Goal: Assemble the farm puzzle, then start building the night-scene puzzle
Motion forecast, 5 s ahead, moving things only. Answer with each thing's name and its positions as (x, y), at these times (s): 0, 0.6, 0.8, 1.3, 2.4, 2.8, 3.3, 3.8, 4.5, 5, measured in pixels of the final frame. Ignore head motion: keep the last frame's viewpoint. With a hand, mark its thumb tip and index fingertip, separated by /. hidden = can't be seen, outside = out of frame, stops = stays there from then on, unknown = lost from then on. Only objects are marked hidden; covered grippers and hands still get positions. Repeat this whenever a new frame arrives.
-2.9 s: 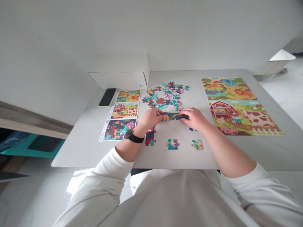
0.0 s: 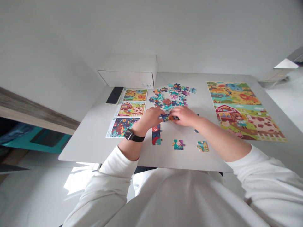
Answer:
left hand: (161, 119)/(165, 115) (160, 119)/(164, 115) (161, 119)/(164, 115) (161, 119)/(164, 115) (171, 119)/(173, 119) (171, 119)/(173, 119) (171, 119)/(174, 119) (171, 119)/(174, 119) (171, 119)/(173, 119) (169, 119)/(171, 119)
right hand: (173, 120)/(169, 119) (175, 120)/(170, 119) (175, 119)/(170, 119) (183, 115)/(177, 111) (184, 120)/(180, 117) (183, 119)/(179, 115) (183, 120)/(178, 118) (183, 119)/(178, 119) (184, 118)/(178, 115) (185, 119)/(181, 117)

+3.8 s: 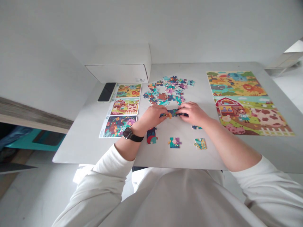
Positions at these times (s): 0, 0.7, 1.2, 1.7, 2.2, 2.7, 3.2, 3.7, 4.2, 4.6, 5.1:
navy puzzle strip with orange figure: (166, 115) (166, 114) (165, 114) (162, 114) (160, 114) (162, 114) (162, 115) (158, 115) (158, 115) (161, 115) (161, 114)
dark blue-green puzzle strip: (180, 113) (180, 113) (183, 112) (185, 112) (192, 112) (192, 112) (192, 112) (192, 112) (192, 112) (185, 112) (185, 112)
purple and red puzzle strip: (151, 134) (151, 134) (151, 134) (150, 126) (150, 127) (150, 128) (149, 128) (148, 129) stops
left hand: (167, 116)/(170, 115) (167, 116)/(169, 116) (165, 116)/(167, 116) (148, 114)/(149, 108) (148, 116)/(151, 111) (148, 121)/(153, 113) (148, 121)/(153, 115) (148, 121)/(153, 116) (148, 120)/(152, 116) (150, 115)/(154, 108) (161, 116)/(163, 112)
right hand: (180, 115)/(175, 115) (181, 115)/(175, 111) (182, 115)/(178, 113) (187, 115)/(183, 112) (163, 118)/(160, 113) (164, 116)/(159, 114) (163, 116)/(158, 116) (162, 117)/(156, 116) (161, 117)/(153, 112) (181, 110)/(178, 108) (186, 115)/(182, 113)

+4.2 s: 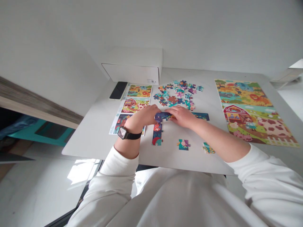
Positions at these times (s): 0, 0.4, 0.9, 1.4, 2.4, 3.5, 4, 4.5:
dark blue-green puzzle strip: (200, 116) (193, 116) stops
left hand: (157, 120)/(161, 117) (160, 115)/(164, 110) (171, 118)/(172, 114) (160, 106)/(161, 104) (162, 109)/(163, 106) (162, 109)/(163, 108) (161, 110)/(162, 105) (160, 107)/(160, 102)
right hand: (170, 119)/(163, 113) (190, 114)/(187, 111) (194, 119)/(191, 117) (197, 115)/(194, 114) (181, 103)/(179, 100) (183, 96)/(181, 97) (180, 95)/(179, 96) (167, 99)/(166, 98)

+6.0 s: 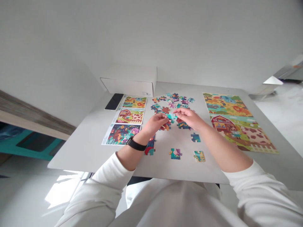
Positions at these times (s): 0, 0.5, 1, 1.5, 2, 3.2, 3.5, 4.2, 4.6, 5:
turquoise leaf-pattern puzzle piece: (172, 118) (174, 124) (168, 119) (167, 115) (167, 115) (167, 116) (167, 116) (181, 126) (183, 134) (182, 133)
blue leaf-pattern puzzle piece: (191, 100) (191, 100) (191, 100) (191, 100) (189, 98) (192, 100) (192, 101) (187, 119) (187, 137) (186, 134)
left hand: (172, 119)/(167, 120) (175, 126)/(171, 128) (171, 121)/(170, 121) (166, 115)/(165, 115) (167, 116)/(165, 116) (166, 116)/(166, 117) (167, 116)/(166, 117) (181, 127)/(179, 125) (185, 136)/(181, 137) (187, 135)/(179, 135)
right hand: (174, 114)/(172, 114) (177, 123)/(177, 122) (180, 120)/(179, 119) (176, 105)/(174, 105) (191, 100)/(187, 98) (190, 95)/(189, 94) (192, 105)/(193, 101) (189, 124)/(188, 120) (185, 132)/(183, 130) (187, 132)/(186, 129)

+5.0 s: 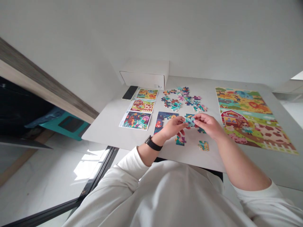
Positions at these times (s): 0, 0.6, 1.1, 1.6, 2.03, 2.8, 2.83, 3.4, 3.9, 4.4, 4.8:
purple and red puzzle strip: (159, 124) (159, 124) (159, 124) (159, 124) (159, 126) (163, 119) stops
turquoise leaf-pattern puzzle piece: (187, 122) (180, 123) (152, 138) (157, 138) (157, 139) (158, 133) stops
blue leaf-pattern puzzle piece: (191, 122) (181, 126) (152, 143) (156, 143) (156, 145) (156, 140) stops
left hand: (192, 123)/(185, 124) (181, 118)/(176, 120) (154, 135)/(152, 135) (153, 138)/(154, 135) (154, 147)/(156, 142) (155, 140)/(158, 136) (155, 140)/(157, 136) (170, 127)/(173, 116) (173, 122)/(175, 114) (174, 110)/(178, 110) (182, 120)/(186, 112)
right hand: (193, 121)/(192, 119) (187, 130)/(187, 126) (182, 140)/(177, 138) (172, 138)/(169, 137) (165, 137)/(159, 135) (172, 132)/(166, 125) (175, 131)/(169, 124) (192, 135)/(193, 119) (193, 126)/(192, 117) (190, 110)/(191, 106) (199, 116)/(196, 108)

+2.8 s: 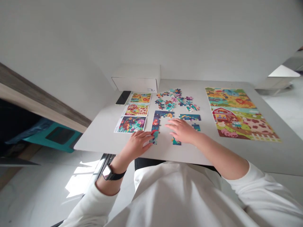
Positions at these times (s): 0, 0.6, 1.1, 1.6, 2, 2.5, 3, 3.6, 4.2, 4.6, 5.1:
teal and purple puzzle piece: (177, 141) (177, 141) (177, 141) (177, 141) (177, 141) (177, 141) (177, 140) (181, 132) stops
yellow and teal puzzle piece: (199, 142) (199, 142) (199, 142) (199, 142) (199, 142) (199, 142) (199, 142) (200, 136) stops
left hand: (152, 143)/(154, 138) (166, 128)/(168, 117) (168, 123)/(170, 115) (168, 111)/(172, 112) (176, 121)/(180, 112) (187, 129)/(189, 120) (180, 137)/(183, 133) (180, 130)/(183, 127) (167, 123)/(169, 116) (166, 121)/(169, 114) (168, 114)/(169, 109)
right hand: (171, 132)/(165, 125) (187, 134)/(187, 119) (187, 125)/(186, 117) (184, 110)/(184, 106) (192, 115)/(189, 108) (194, 125)/(193, 118) (200, 137)/(196, 128) (202, 137)/(198, 131) (188, 121)/(186, 114) (189, 120)/(186, 114) (190, 118)/(187, 114)

